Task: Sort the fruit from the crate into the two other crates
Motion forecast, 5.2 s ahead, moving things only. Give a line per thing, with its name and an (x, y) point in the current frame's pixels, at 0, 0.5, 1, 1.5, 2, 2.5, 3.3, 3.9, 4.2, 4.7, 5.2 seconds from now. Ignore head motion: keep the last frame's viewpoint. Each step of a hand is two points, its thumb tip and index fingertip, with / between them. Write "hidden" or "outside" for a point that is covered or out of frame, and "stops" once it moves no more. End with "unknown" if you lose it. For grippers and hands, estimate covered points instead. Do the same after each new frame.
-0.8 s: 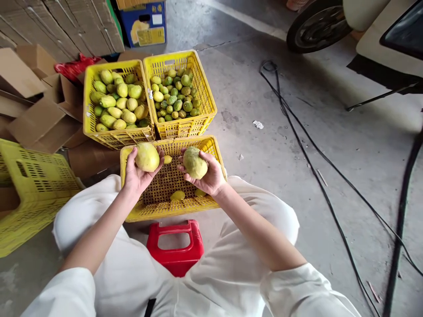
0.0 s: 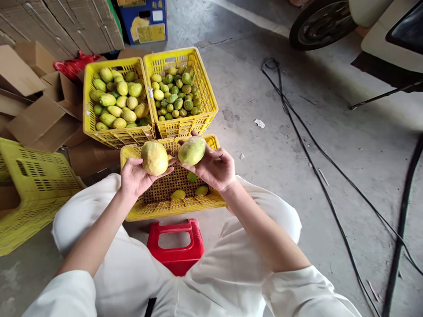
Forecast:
large yellow papaya: (155, 158) (152, 157) (150, 159) (148, 157) (150, 163) (143, 157) (152, 159) (141, 153) (149, 154) (150, 150) (149, 154)
mottled yellow-green papaya: (192, 151) (198, 153) (198, 152) (194, 155) (200, 155) (199, 154) (193, 155) (198, 152) (202, 150) (221, 142) (207, 145)
left hand: (145, 157)/(155, 143) (136, 146)/(151, 144) (138, 147)/(150, 146) (136, 143)/(152, 145) (139, 145)/(156, 148) (128, 145)/(148, 144) (139, 145)/(156, 145) (125, 142)/(144, 137) (138, 145)/(147, 140) stops
right hand: (206, 150)/(193, 134) (205, 144)/(189, 143) (206, 140)/(191, 142) (200, 143)/(188, 144) (204, 138)/(192, 142) (197, 144)/(192, 146) (203, 142)/(192, 144) (209, 142)/(193, 141) (206, 138)/(193, 143) (228, 131)/(213, 129) (221, 136)/(210, 131)

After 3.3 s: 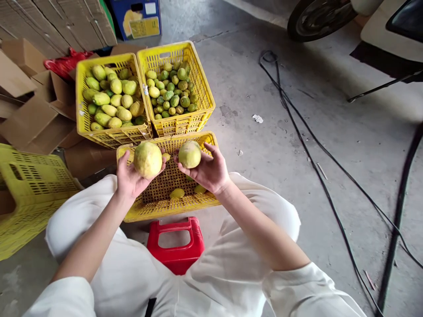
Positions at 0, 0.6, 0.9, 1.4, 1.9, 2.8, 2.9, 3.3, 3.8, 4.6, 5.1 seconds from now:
large yellow papaya: (147, 159) (136, 154) (144, 154) (145, 151) (143, 155) (148, 155) (143, 155) (154, 161) (151, 157) (151, 162) (145, 157)
mottled yellow-green papaya: (190, 154) (194, 152) (198, 149) (218, 140) (203, 144) (191, 161) (192, 158) (194, 158) (190, 155) (189, 157) (195, 158)
left hand: (132, 146)/(151, 145) (118, 143)/(139, 137) (132, 146)/(142, 140) (129, 144)/(140, 139) (129, 147)/(141, 141) (134, 143)/(154, 146) (130, 142)/(149, 146) (148, 155)/(156, 152) (140, 149)/(149, 147) (143, 150)/(152, 150) (134, 147)/(145, 145)
right hand: (199, 141)/(188, 143) (205, 141)/(189, 140) (202, 137)/(189, 142) (225, 129)/(209, 127) (218, 134)/(206, 129) (190, 149)/(188, 152) (195, 146)/(188, 149) (191, 146)/(185, 146) (189, 147)/(182, 147) (186, 150)/(186, 149) (193, 145)/(185, 145)

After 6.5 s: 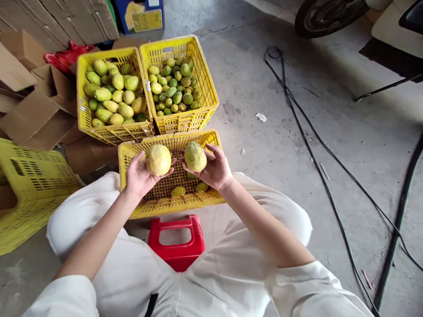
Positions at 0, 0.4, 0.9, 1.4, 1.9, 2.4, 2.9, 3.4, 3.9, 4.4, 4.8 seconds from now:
large yellow papaya: (159, 160) (150, 157) (156, 156) (154, 156) (152, 157) (154, 156) (152, 159) (158, 163) (153, 154) (153, 153) (150, 158)
mottled yellow-green papaya: (195, 157) (197, 161) (197, 154) (199, 150) (186, 158) (194, 153) (192, 162) (199, 158) (195, 150) (196, 148) (190, 161)
left hand: (147, 149)/(158, 145) (141, 143)/(154, 145) (146, 145)/(154, 145) (141, 145)/(152, 143) (140, 148)/(155, 142) (142, 147)/(156, 143) (146, 145)/(156, 146) (160, 161)/(158, 144) (143, 145)/(147, 144) (142, 146)/(149, 142) (144, 147)/(152, 146)
right hand: (199, 143)/(188, 145) (194, 149)/(188, 146) (197, 143)/(188, 145) (205, 140)/(192, 140) (196, 151)/(189, 145) (200, 143)/(191, 142) (186, 151)/(187, 154) (198, 142)/(190, 149) (201, 139)/(193, 137) (202, 149)/(198, 137) (188, 159)/(189, 148)

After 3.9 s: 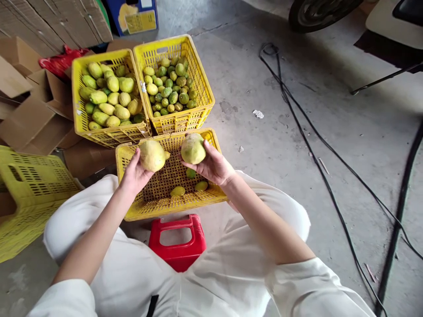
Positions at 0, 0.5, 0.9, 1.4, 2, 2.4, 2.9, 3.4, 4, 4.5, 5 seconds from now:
large yellow papaya: (152, 155) (151, 154) (149, 159) (146, 160) (149, 166) (151, 171) (139, 127) (124, 69) stops
mottled yellow-green papaya: (193, 150) (194, 148) (188, 161) (188, 162) (178, 69) stops
pale yellow and lime papaya: hidden hidden hidden hidden (151, 160) (151, 160) (151, 160) (151, 160) (155, 161) (156, 175) (160, 165)
dark green papaya with pale patch: (191, 173) (191, 173) (191, 173) (191, 173) (191, 173) (191, 173) (191, 173) (191, 173) (189, 173) (189, 174) (184, 156)
left hand: (139, 147)/(143, 146) (137, 148)/(145, 144) (140, 149)/(148, 148) (135, 150)/(143, 152) (130, 162)/(132, 162) (136, 168)/(132, 168) (37, 80)/(55, 76) (141, 164)/(140, 164) (158, 167)/(156, 155) (160, 181)/(160, 171) (167, 168)/(161, 159)
right hand: (196, 139)/(188, 138) (197, 149)/(193, 137) (184, 160)/(185, 149) (182, 159)/(183, 154) (181, 159)/(180, 152) (185, 202)/(186, 206) (185, 202)/(186, 205) (189, 191)/(191, 186) (187, 179)/(183, 173) (188, 180)/(185, 171) (190, 156)/(182, 148)

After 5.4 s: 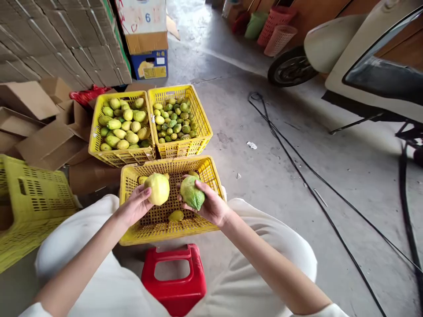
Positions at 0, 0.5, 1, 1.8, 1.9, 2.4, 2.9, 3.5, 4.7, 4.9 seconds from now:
pale yellow and lime papaya: (157, 188) (155, 179) (155, 178) (152, 182) (150, 181) (150, 181) (150, 176) (148, 173) (153, 173) (152, 170)
dark green papaya with pale patch: (192, 192) (200, 179) (196, 180) (198, 176) (195, 174) (201, 175) (202, 176) (202, 175) (210, 167) (203, 170)
left hand: (152, 187)/(158, 181) (147, 172)/(157, 168) (147, 169)/(158, 167) (149, 175)/(156, 169) (147, 173)/(157, 169) (145, 165)/(157, 169) (140, 164)/(155, 167) (143, 162)/(152, 164) (140, 163)/(153, 160) (142, 161)/(151, 159)
right hand: (196, 182)/(184, 178) (204, 172)/(192, 169) (202, 176)/(189, 170) (200, 164)/(193, 167) (200, 164)/(191, 165) (205, 165)/(193, 164) (202, 165)/(194, 163) (206, 165)/(194, 161) (216, 157)/(204, 157) (210, 158)/(199, 159)

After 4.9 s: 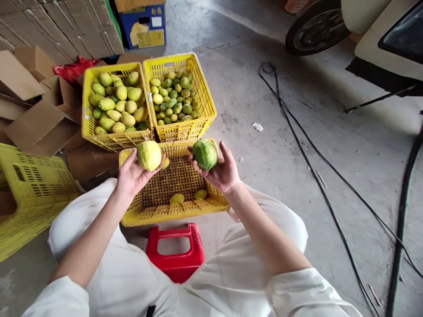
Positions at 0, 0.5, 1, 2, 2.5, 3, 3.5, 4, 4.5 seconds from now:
pale yellow and lime papaya: (149, 155) (145, 154) (143, 154) (153, 163) (150, 160) (149, 163) (150, 166) stops
dark green papaya with pale patch: (205, 154) (213, 151) (215, 155) (197, 162) (190, 159) (191, 160) (192, 161) (188, 167) (192, 160)
left hand: (138, 146)/(148, 143) (133, 147)/(143, 140) (127, 148)/(139, 141) (146, 154)/(151, 152) (141, 153)/(147, 151) (139, 153)/(148, 151) (141, 154)/(151, 153) (149, 157)/(151, 154) (150, 159)/(151, 153)
right hand: (213, 141)/(201, 142) (224, 138)/(210, 135) (220, 141)/(208, 135) (196, 154)/(192, 152) (196, 152)/(190, 149) (199, 155)/(187, 149) (196, 154)/(190, 151) (187, 161)/(184, 158) (193, 151)/(186, 152)

